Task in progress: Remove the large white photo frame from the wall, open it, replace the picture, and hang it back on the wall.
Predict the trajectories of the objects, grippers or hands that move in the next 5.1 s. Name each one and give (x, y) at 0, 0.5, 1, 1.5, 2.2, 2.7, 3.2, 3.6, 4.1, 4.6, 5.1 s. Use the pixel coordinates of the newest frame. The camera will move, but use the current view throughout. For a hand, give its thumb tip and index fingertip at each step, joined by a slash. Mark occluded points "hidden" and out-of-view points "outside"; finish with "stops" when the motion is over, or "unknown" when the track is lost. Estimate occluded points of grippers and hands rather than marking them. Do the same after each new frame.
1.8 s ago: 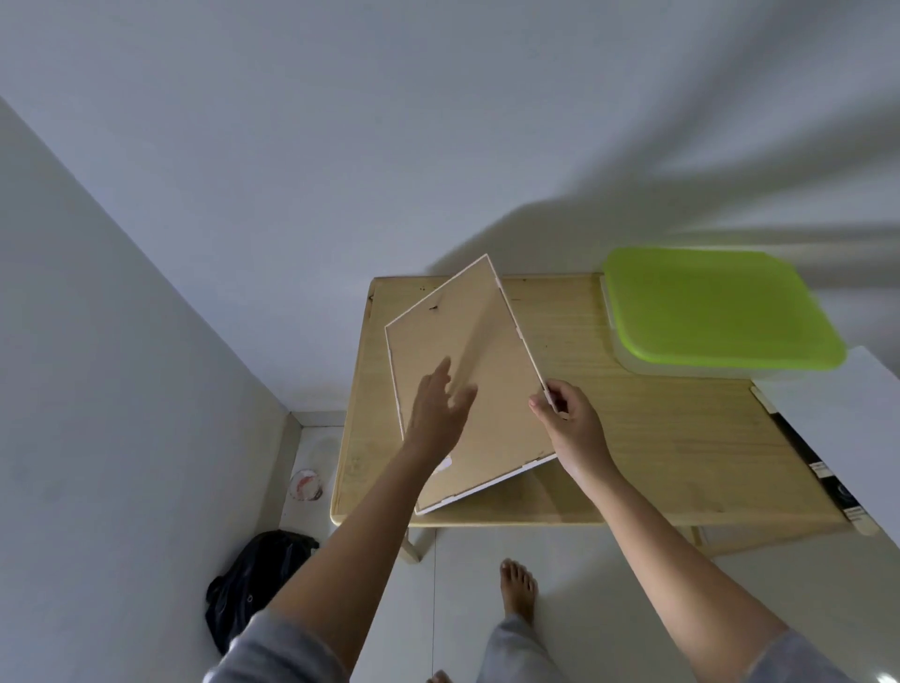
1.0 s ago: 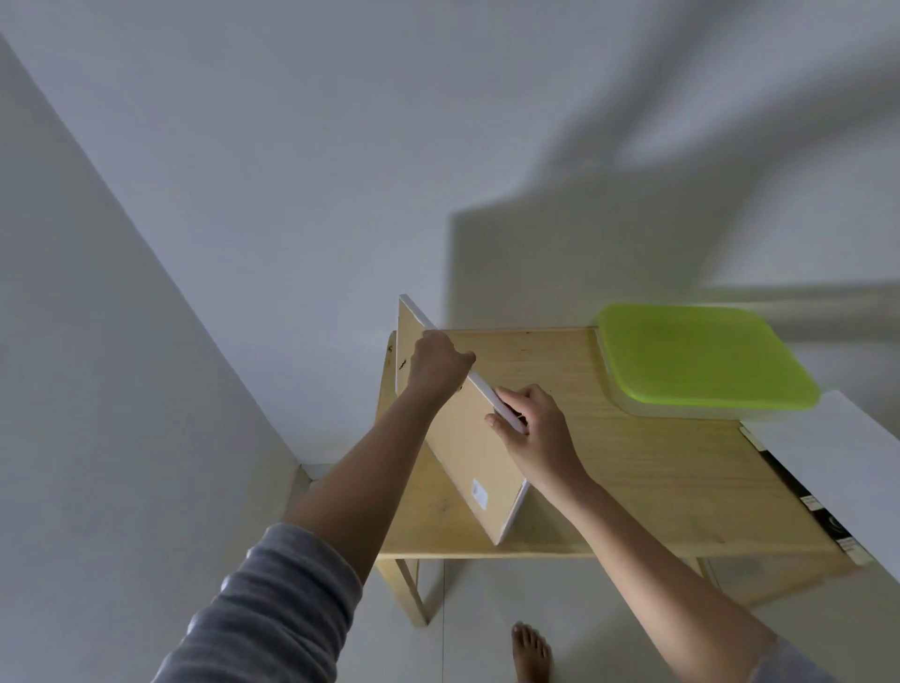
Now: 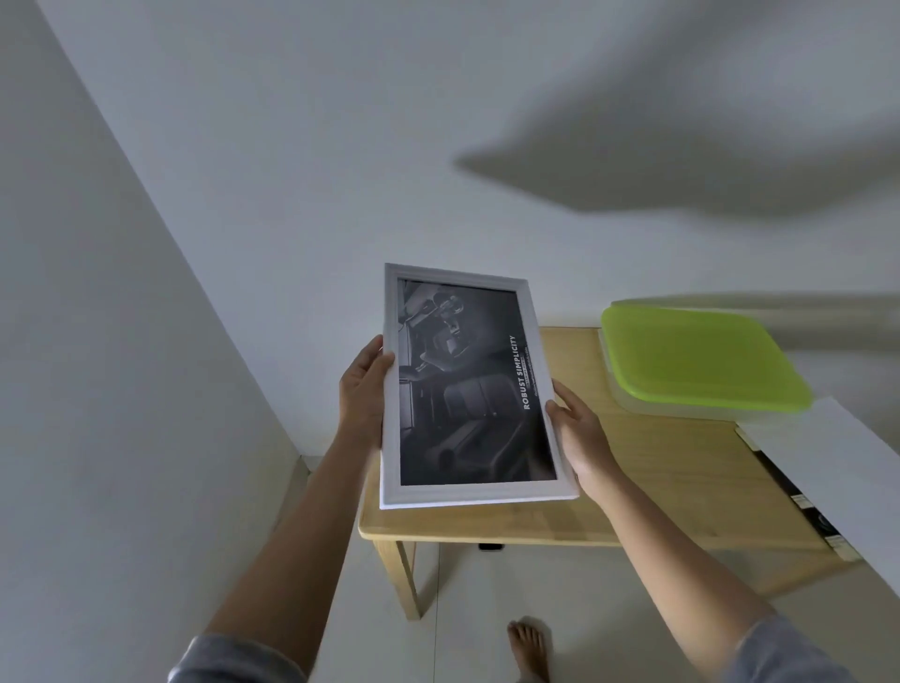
large white photo frame: (470, 383) (633, 187) outside outside outside outside outside outside outside outside outside
left hand: (390, 356)/(388, 341) (560, 147)/(560, 119) outside outside outside outside outside outside (595, 9)/outside (595, 4)/outside outside
right hand: (548, 404)/(547, 383) (730, 200)/(738, 169) outside outside outside outside (762, 8)/outside (752, 19)/outside (747, 23)/outside (747, 25)/outside (764, 16)/outside

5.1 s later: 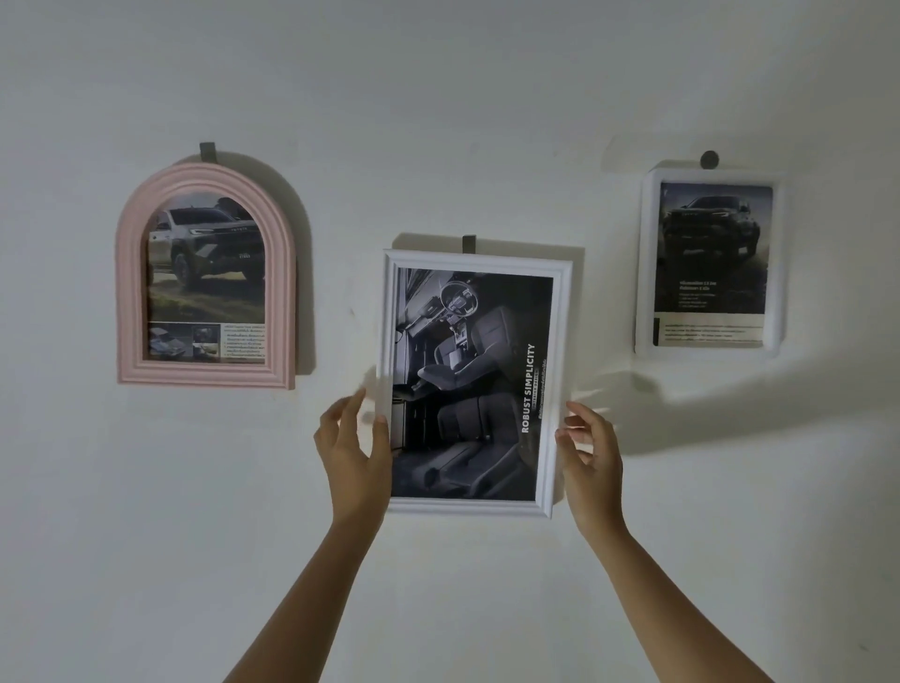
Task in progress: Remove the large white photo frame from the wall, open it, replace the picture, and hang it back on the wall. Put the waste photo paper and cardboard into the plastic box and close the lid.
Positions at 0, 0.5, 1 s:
large white photo frame: (471, 383) (469, 359) (469, 359)
left hand: (379, 414)/(363, 387) outside/(517, 637) outside
right hand: (560, 433)/(566, 407) outside/(656, 656) outside

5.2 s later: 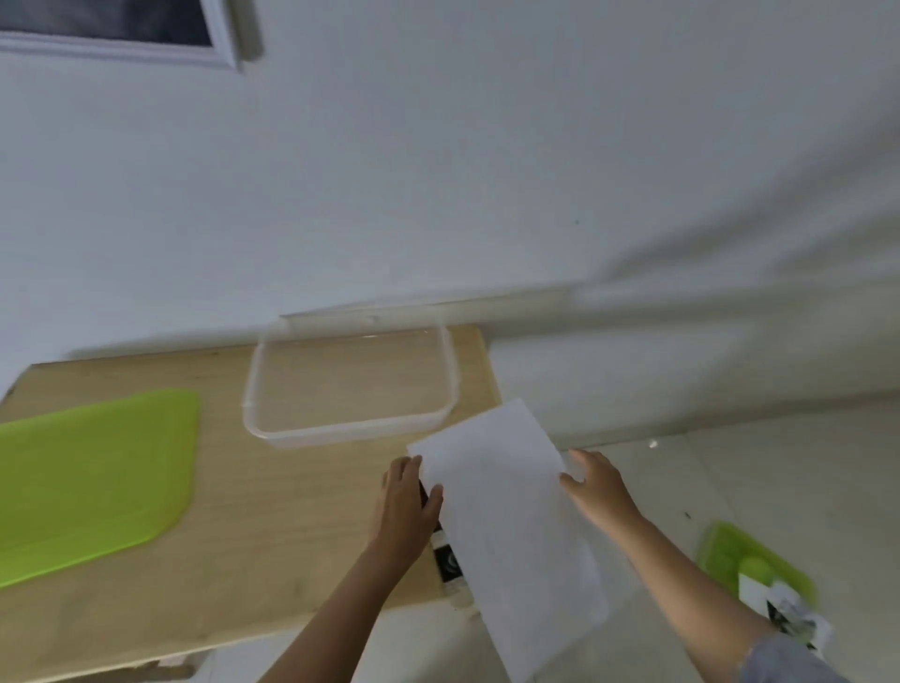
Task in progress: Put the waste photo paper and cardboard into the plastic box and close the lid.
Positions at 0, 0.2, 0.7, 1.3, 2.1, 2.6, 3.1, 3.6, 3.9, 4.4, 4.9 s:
white sheet of paper: (515, 524) (516, 526) (508, 528) (521, 521) (453, 465) (361, 384) (364, 388) (381, 401) (370, 392) (369, 387) (358, 383)
left hand: (438, 479)/(417, 450) (473, 518)/(429, 476) (476, 532)/(428, 488) (473, 523)/(426, 487) (346, 413)/(321, 386) (257, 375)/(239, 357) (261, 394)/(246, 369) (336, 400)/(332, 369) (330, 400)/(316, 369) (330, 391)/(307, 363) (327, 384)/(306, 359)
right hand: (562, 474)/(571, 450) (577, 508)/(593, 479) (581, 514)/(587, 494) (590, 507)/(577, 481) (524, 424)/(510, 401) (402, 330)/(394, 321) (387, 344)/(382, 335) (369, 390)/(386, 364) (362, 386)/(371, 358) (367, 380)/(390, 351) (376, 367)/(397, 341)

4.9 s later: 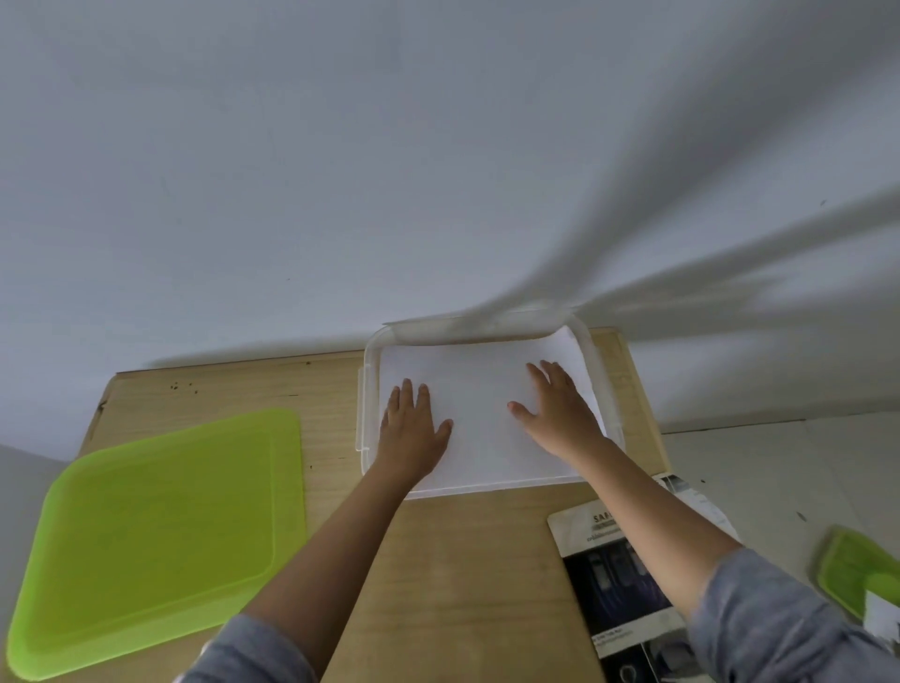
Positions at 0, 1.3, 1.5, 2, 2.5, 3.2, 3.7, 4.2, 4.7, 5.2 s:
white sheet of paper: (485, 414) (501, 426) stops
printed car brochure with cardboard: (626, 584) (652, 607) (650, 621) (627, 624) (505, 409) (488, 403) (490, 404) stops
left hand: (449, 416)/(418, 378) (629, 643)/(581, 575) (609, 614)/(556, 556) (555, 581)/(543, 540) (424, 413)/(403, 395) (440, 440)/(410, 406) (425, 410)/(400, 387) (172, 472)/(139, 451) (82, 584)/(14, 567) (63, 582)/outside
right hand: (510, 397)/(531, 358) (738, 638)/(739, 571) (735, 643)/(731, 578) (721, 598)/(709, 556) (584, 412)/(599, 372) (540, 413)/(557, 368) (536, 395)/(543, 352) (297, 439)/(308, 389) (222, 548)/(285, 485) (218, 535)/(274, 471)

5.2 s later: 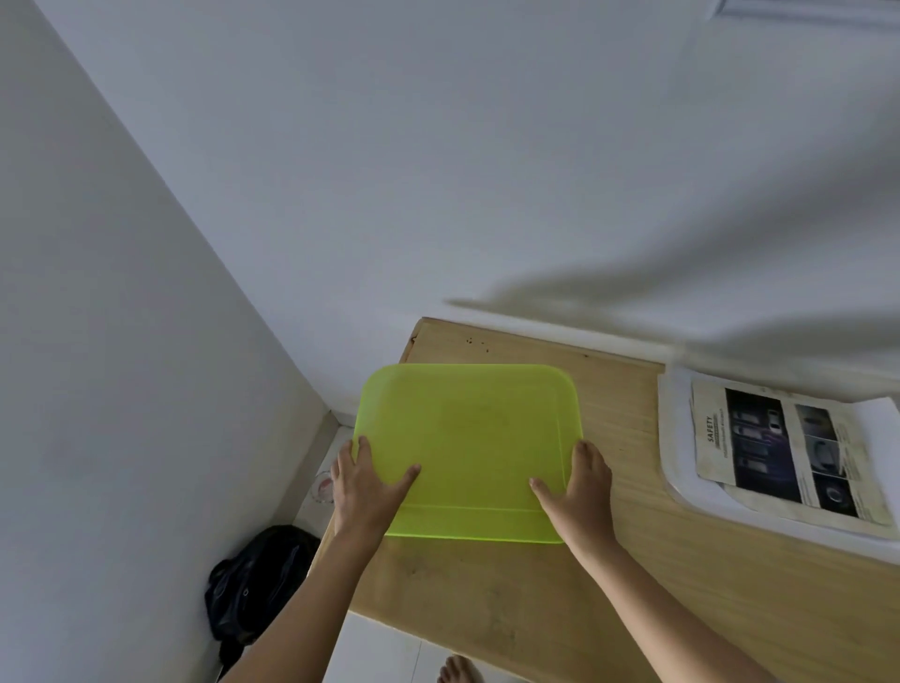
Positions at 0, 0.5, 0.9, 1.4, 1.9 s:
green plastic box lid: (468, 451) (688, 438) (817, 452) (805, 448) (808, 458)
left hand: (416, 463)/(357, 432) (637, 441)/(557, 402) (773, 451)/(687, 406) (755, 446)/(673, 397) (737, 449)/(675, 400)
right hand: (534, 473)/(581, 437) (782, 479)/(842, 442) outside outside outside

